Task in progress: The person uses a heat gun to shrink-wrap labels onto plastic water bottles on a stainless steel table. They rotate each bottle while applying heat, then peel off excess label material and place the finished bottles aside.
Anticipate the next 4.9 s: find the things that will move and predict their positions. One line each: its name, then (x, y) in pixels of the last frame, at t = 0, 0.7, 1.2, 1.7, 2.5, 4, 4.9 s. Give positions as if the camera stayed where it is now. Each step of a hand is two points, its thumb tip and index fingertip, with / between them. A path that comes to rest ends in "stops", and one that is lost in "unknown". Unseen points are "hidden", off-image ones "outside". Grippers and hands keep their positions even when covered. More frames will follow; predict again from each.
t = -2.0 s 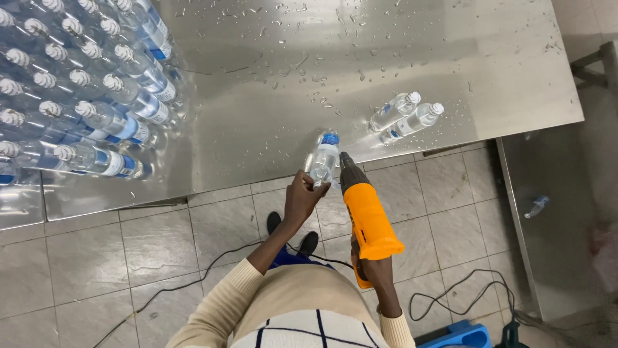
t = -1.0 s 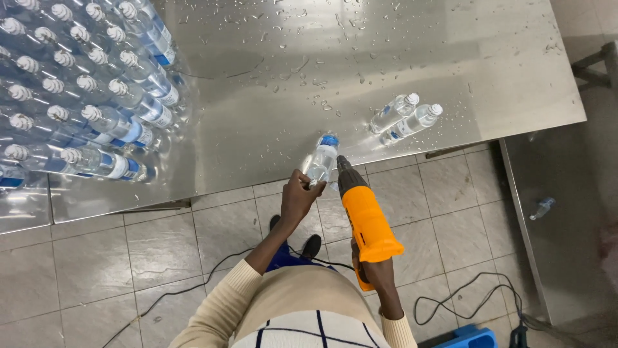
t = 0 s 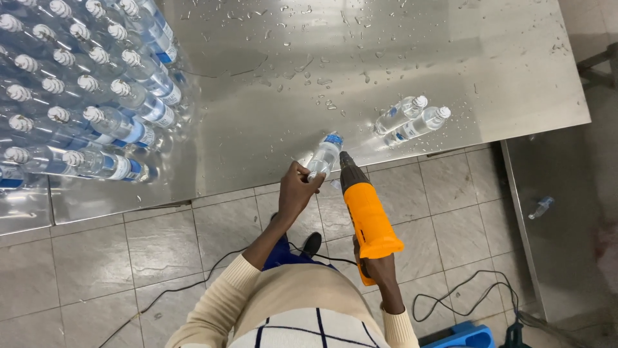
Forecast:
orange heat gun: (367, 215) (364, 216) (367, 213) (370, 217) (428, 242) (420, 239) (415, 235)
clear water bottle with white cap: (323, 159) (326, 150) (330, 140) (333, 132) (327, 133) (326, 134) (330, 129)
left hand: (323, 174)/(310, 173) (321, 155)/(310, 153) (332, 128)/(318, 126) (334, 133)/(329, 115) (325, 149)/(311, 127) (321, 151)/(307, 135) (322, 154)/(306, 137)
right hand: (351, 245)/(358, 230) (355, 236)/(359, 240) (356, 234)/(361, 232) (362, 240)/(367, 233) (404, 265)/(404, 260) (398, 262)/(400, 258) (391, 256)/(390, 256)

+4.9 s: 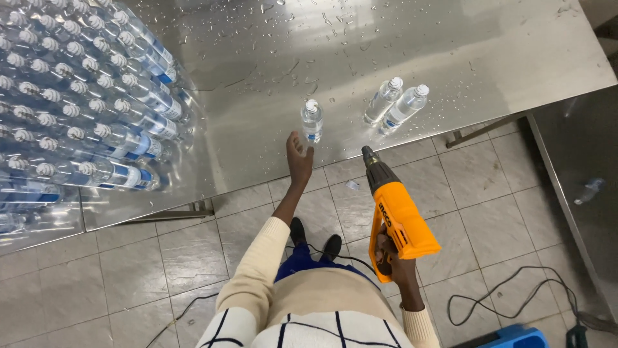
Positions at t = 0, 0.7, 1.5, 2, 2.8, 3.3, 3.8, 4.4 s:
orange heat gun: (398, 213) (377, 208) (215, 132) (214, 128) (214, 128) (214, 128) (211, 127) (196, 89)
left hand: (310, 147)/(295, 132) (282, 170)/(264, 153) (178, 202)/(160, 196) (292, 144)/(282, 120) (318, 127)/(299, 110) (286, 135)/(270, 120) (241, 180)/(225, 174) (234, 147)/(217, 134)
right hand: (379, 237)/(378, 237) (347, 252)/(348, 236) (219, 164)/(224, 143) (321, 156)/(320, 150) (322, 128)/(320, 127) (329, 135)/(330, 148) (216, 166)/(221, 143) (198, 107)/(214, 100)

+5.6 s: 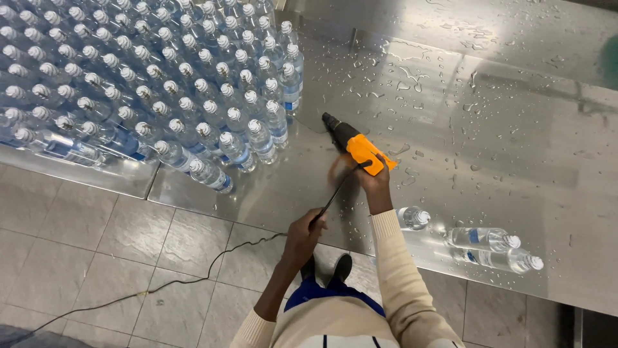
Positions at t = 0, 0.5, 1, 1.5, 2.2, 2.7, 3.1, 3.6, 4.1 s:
orange heat gun: (360, 150) (361, 154) (367, 154) (308, 153) (303, 153) (303, 161) stops
clear water bottle with white cap: (411, 218) (411, 218) (411, 218) (411, 218) (411, 218) (411, 218) (408, 221) (398, 223) (376, 207)
blue and white label sleeve: (395, 219) (395, 219) (395, 219) (395, 219) (395, 219) (395, 219) (396, 231) (398, 187) (440, 206)
left hand: (323, 217)/(327, 211) (314, 220)/(319, 215) (291, 233)/(298, 229) (314, 269)/(318, 260) (311, 270)/(311, 260) (318, 257)/(318, 254) (423, 248)/(406, 205) (407, 243)/(414, 213) (388, 195)/(373, 185)
right hand: (380, 157)/(376, 157) (375, 158)/(369, 157) (368, 163)/(363, 167) (307, 180)/(316, 157) (298, 185)/(305, 161) (355, 241)/(355, 233) (401, 229)/(404, 221) (421, 178)/(415, 174) (437, 234)/(443, 215)

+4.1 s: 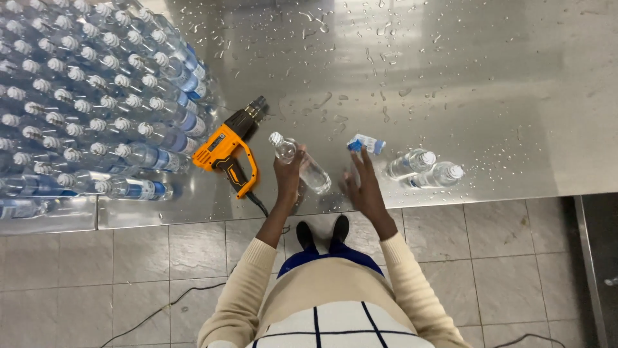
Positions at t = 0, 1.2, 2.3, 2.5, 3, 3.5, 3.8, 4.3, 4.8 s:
clear water bottle with white cap: (301, 163) (333, 161) (328, 159) stops
clear water bottle with white cap: (435, 176) (435, 176) (436, 176) (463, 191) (413, 193) (353, 178) (358, 186) (375, 156) (379, 153)
blue and white label sleeve: (366, 144) (366, 144) (366, 144) (366, 144) (366, 144) (360, 137) (346, 159) (456, 195) (495, 134)
blue and white label sleeve: (418, 180) (418, 180) (428, 195) (430, 198) (419, 228) (362, 155) (349, 160) (461, 195) (504, 127)
left hand: (303, 148)/(292, 142) (335, 152)/(332, 131) (347, 170)/(316, 140) (347, 198)/(331, 187) (434, 185)/(422, 165) (380, 179)/(350, 147) (382, 188)/(356, 158) (396, 161)/(372, 137) (396, 158)/(374, 136)
right hand: (347, 172)/(352, 150) (341, 209)/(345, 165) (418, 181)/(442, 170) (443, 198)/(454, 187) (433, 207)/(413, 214) (364, 143)/(367, 135) (353, 151)/(352, 151) (481, 180)/(463, 191) (535, 142)/(544, 134)

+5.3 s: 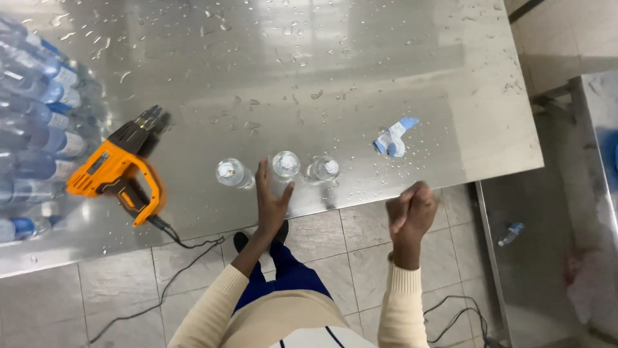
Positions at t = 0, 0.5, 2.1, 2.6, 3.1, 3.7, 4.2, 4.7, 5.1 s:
blue and white label sleeve: hidden hidden hidden hidden hidden outside (68, 335) (121, 203) (149, 153)
blue and white label sleeve: hidden hidden hidden hidden hidden hidden (60, 346) (134, 298) (110, 280)
bunch of blue label sleeves: hidden hidden outside outside outside outside (54, 343) (122, 300) (99, 281)
left hand: (294, 183)/(264, 160) (235, 243)/(273, 218) outside outside outside outside outside/(28, 338) (114, 296)/(109, 282) (86, 279)/(86, 263)
right hand: (428, 191)/(418, 196) (247, 290)/(232, 264) unknown

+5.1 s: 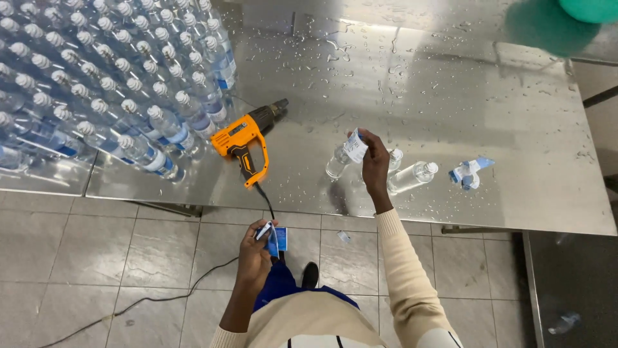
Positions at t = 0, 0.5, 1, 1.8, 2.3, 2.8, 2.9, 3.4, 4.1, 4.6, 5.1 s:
blue and white label sleeve: (355, 147) (346, 160) (342, 158) (334, 168) stops
blue and white label sleeve: (280, 239) (281, 199) (289, 192) (282, 199) (337, 190) (355, 201) (361, 196) (393, 190) (407, 182) (409, 145) (400, 161)
bunch of blue label sleeves: (270, 238) (271, 197) (280, 191) (273, 195) (328, 197) (339, 206) (342, 204) (363, 203) (373, 215) (375, 180) (383, 181)
left hand: (268, 233)/(264, 221) (269, 188)/(270, 178) (277, 184)/(277, 174) (267, 187)/(265, 179) (328, 175)/(329, 179) (352, 189)/(355, 198) (358, 187)/(358, 197) (381, 187)/(379, 186) (389, 196)/(387, 194) (391, 160)/(386, 155) (399, 164)/(395, 144)
right hand: (363, 144)/(359, 131) (354, 154)/(350, 143) (329, 163)/(363, 138) (321, 178)/(336, 155) (340, 192)/(345, 181) (357, 211)/(356, 188) (349, 223)/(357, 185) (397, 186)/(408, 176) (410, 183)/(435, 174) (412, 142)/(419, 132) (396, 148)/(402, 141)

